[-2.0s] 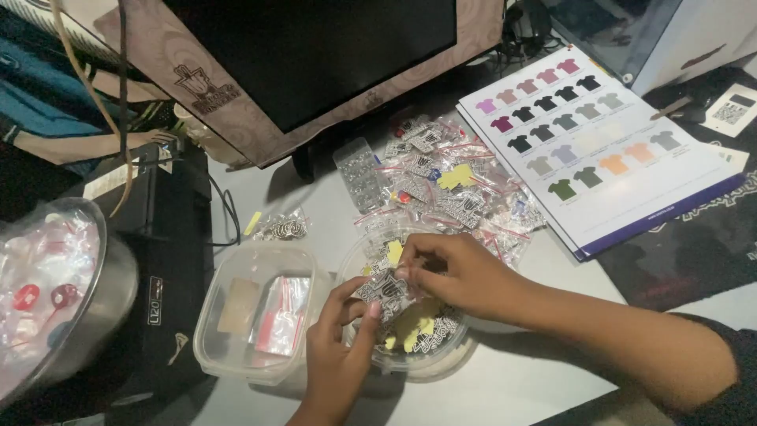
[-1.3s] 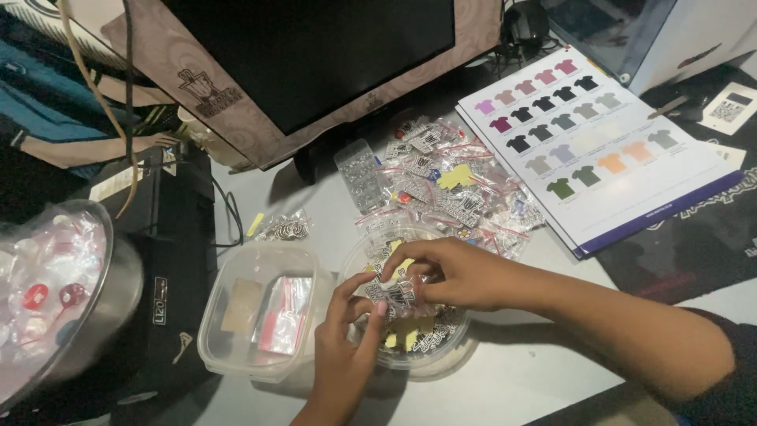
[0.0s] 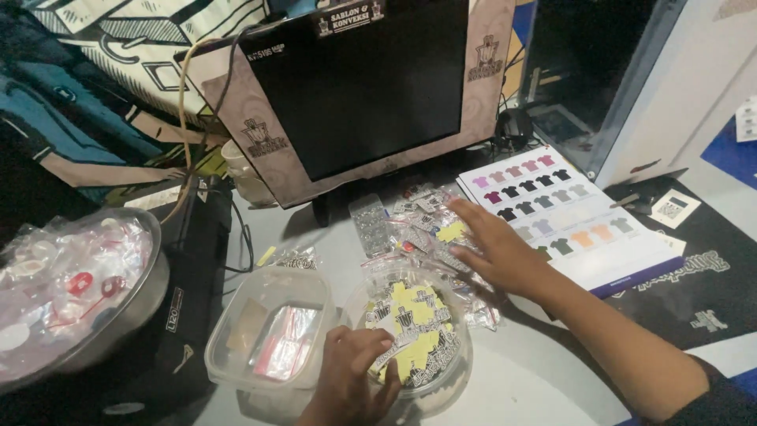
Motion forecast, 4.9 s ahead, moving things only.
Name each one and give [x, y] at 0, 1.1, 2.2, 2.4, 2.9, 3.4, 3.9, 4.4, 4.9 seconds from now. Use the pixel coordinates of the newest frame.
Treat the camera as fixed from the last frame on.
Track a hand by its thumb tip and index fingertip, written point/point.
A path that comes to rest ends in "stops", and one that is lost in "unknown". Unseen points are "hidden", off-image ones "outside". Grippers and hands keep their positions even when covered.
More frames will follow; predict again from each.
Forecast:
square clear plastic container: [270, 330] [272, 329] [276, 329] [273, 329] [261, 315] [255, 313] [264, 314] stops
left hand: [390, 363]/[387, 349] [295, 343]/[301, 333] [262, 318]/[259, 297] [253, 316]/[253, 301] [292, 323]/[299, 308] [299, 268]/[305, 268] [404, 306]/[391, 288] [407, 320]/[388, 326] [403, 318]/[390, 301]
right hand: [449, 251]/[446, 205] [439, 273]/[428, 257] [436, 285]/[425, 268] [436, 286]/[426, 267] [428, 309]/[419, 266] [442, 297]/[421, 273] [435, 366]/[432, 362] [400, 344]/[400, 315] [407, 327]/[410, 313]

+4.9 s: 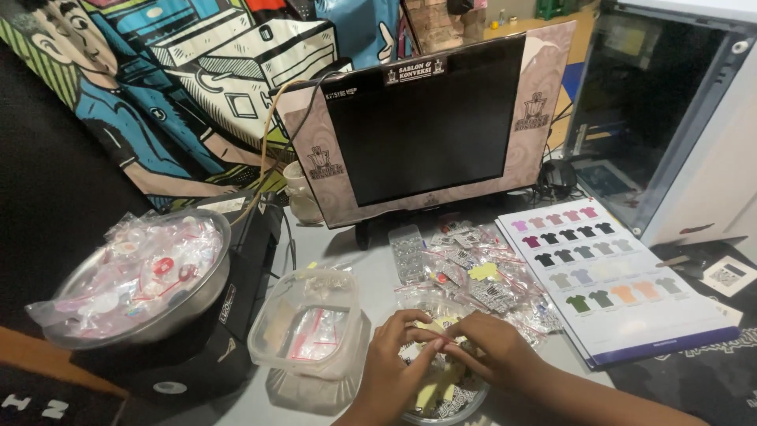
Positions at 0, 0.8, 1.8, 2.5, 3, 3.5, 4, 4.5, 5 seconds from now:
left hand: [442, 342]/[431, 323] [438, 343]/[441, 308] [443, 356]/[445, 333] [458, 364]/[444, 325] [438, 336]/[435, 334] [465, 360]/[434, 305] [445, 342]/[433, 313] [447, 342]/[438, 324] [446, 338]/[433, 312]
right hand: [443, 353]/[447, 340] [447, 341]/[449, 348] [450, 354]/[456, 365] [461, 333]/[464, 347] [457, 332]/[441, 338] [458, 334]/[455, 328] [450, 342]/[436, 328] [452, 349]/[443, 339] [450, 350]/[440, 335]

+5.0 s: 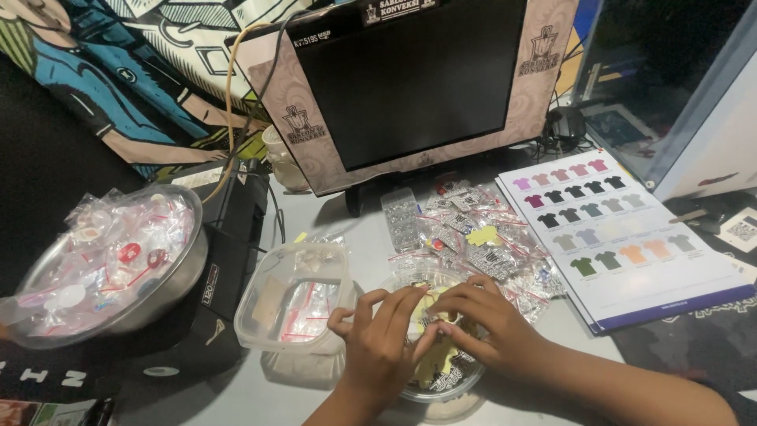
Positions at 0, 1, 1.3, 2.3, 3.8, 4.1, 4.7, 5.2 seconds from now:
left hand: [437, 317]/[422, 292] [438, 319]/[430, 302] [429, 318]/[419, 297] [428, 313]/[411, 284] [437, 314]/[428, 291] [438, 316]/[432, 293] [441, 319]/[439, 297] [447, 323]/[443, 295]
right hand: [442, 330]/[431, 313] [444, 326]/[433, 306] [461, 312]/[443, 307] [449, 313]/[447, 311] [448, 301]/[442, 297] [449, 309]/[444, 302] [448, 308]/[441, 302] [447, 308]/[433, 295]

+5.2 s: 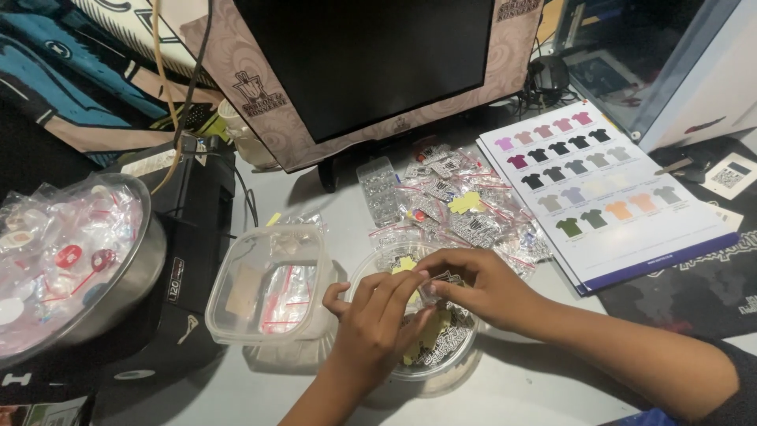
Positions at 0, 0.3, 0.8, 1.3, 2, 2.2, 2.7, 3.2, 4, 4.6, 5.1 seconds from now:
small clear zip bag with red seal: [420, 297] [425, 297] [422, 296] [413, 290] [416, 303] [416, 305] [413, 305] [416, 309] [419, 304] [415, 297] [409, 284]
left hand: [428, 304]/[422, 275] [432, 306]/[427, 280] [429, 302]/[430, 277] [419, 298]/[406, 262] [423, 304]/[412, 280] [417, 298]/[413, 297] [415, 296]/[409, 284] [421, 302]/[415, 301] [413, 294]/[398, 282] [433, 311]/[413, 263] [410, 293]/[400, 258]
right hand: [428, 287]/[413, 274] [429, 289]/[425, 292] [438, 289]/[418, 276] [429, 288]/[447, 282] [429, 297]/[432, 294] [426, 304]/[426, 294] [428, 300]/[430, 297] [424, 311]/[442, 304] [430, 298]/[423, 300] [429, 290]/[427, 289] [433, 280]/[424, 259]

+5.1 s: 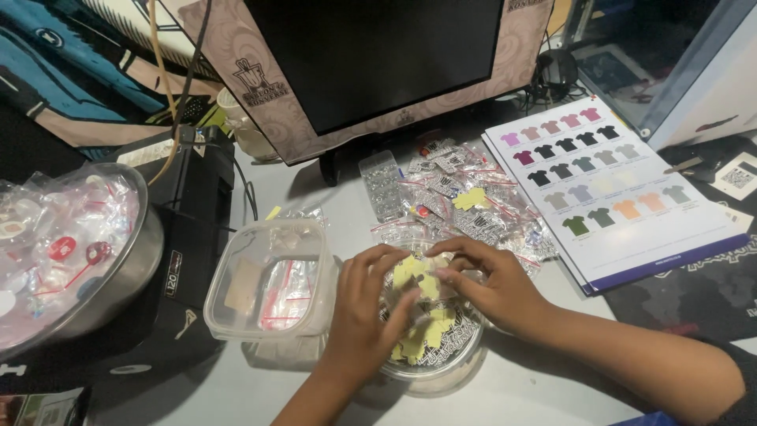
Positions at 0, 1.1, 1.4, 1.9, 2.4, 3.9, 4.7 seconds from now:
small clear zip bag with red seal: [414, 282] [406, 290] [404, 291] [403, 287] [406, 291] [424, 309] [424, 302]
black-and-white logo sticker: hidden hidden hidden [445, 272] [436, 261] [440, 294] [432, 298]
left hand: [415, 292]/[406, 255] [427, 297]/[405, 267] [426, 295]/[402, 264] [425, 293]/[401, 262] [431, 302]/[406, 268] [445, 312]/[426, 282] [441, 306]/[420, 277]
right hand: [439, 278]/[430, 257] [445, 333]/[451, 317] [430, 289]/[432, 300] [455, 256]/[444, 250] [452, 266]/[457, 255] [438, 297]/[435, 287] [436, 289]/[421, 285]

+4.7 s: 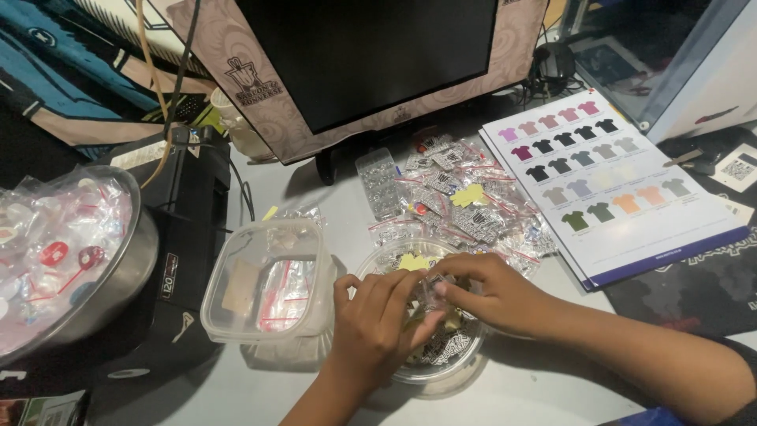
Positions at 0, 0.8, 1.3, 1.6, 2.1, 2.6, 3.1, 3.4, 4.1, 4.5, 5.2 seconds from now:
small clear zip bag with red seal: [422, 302] [420, 302] [422, 303] [430, 307] [430, 308] [404, 290] [402, 290] [402, 288] [411, 296] [412, 300] [423, 308]
black-and-white logo sticker: [431, 297] [424, 300] [425, 302] [419, 300] [409, 297] [399, 293] [397, 293] [397, 293] [407, 301] [408, 306] hidden
black-and-white logo sticker: hidden hidden hidden hidden hidden hidden hidden [447, 271] [442, 263] [439, 275] [435, 295]
left hand: [440, 306]/[418, 276] [439, 303]/[418, 276] [441, 305]/[417, 273] [451, 314]/[428, 284] [452, 316]/[433, 283] [420, 292]/[404, 259] [420, 294]/[402, 261] [419, 292]/[402, 262] [429, 301]/[412, 267] [431, 300]/[414, 266] [442, 310]/[429, 277]
right hand: [434, 288]/[420, 284] [428, 294]/[437, 299] [428, 291]/[429, 303] [432, 299]/[446, 299] [437, 302]/[440, 305] [431, 297]/[426, 276] [434, 314]/[450, 303] [440, 266]/[438, 270] [437, 285]/[439, 243] [439, 277]/[435, 257] [433, 291]/[436, 290]

